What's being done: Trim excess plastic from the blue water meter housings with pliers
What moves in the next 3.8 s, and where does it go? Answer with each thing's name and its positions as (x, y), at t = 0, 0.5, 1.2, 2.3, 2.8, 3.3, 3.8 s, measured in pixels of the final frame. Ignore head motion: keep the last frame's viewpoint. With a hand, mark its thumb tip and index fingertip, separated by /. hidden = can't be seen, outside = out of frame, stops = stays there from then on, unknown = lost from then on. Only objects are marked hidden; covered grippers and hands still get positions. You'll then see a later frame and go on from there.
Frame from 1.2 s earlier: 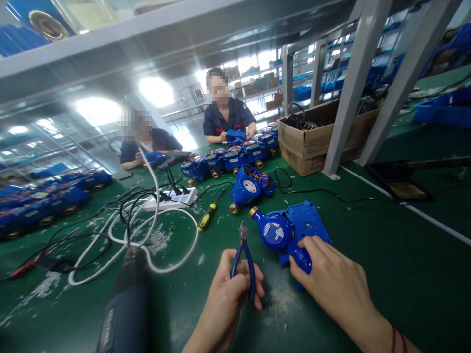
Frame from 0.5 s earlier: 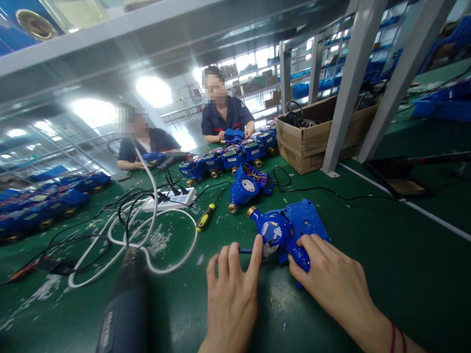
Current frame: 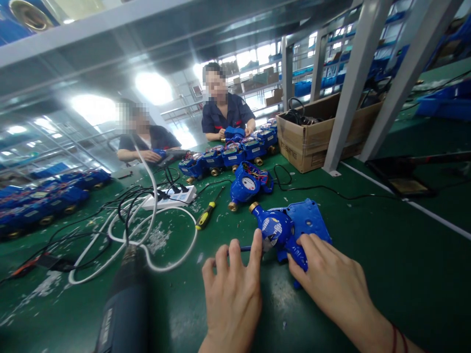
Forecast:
left hand: (241, 268)/(262, 234) (242, 260)/(261, 230) (235, 260)/(258, 230) (247, 262)/(257, 231) (242, 265)/(248, 233) (241, 273)/(247, 235) (243, 266)/(249, 234)

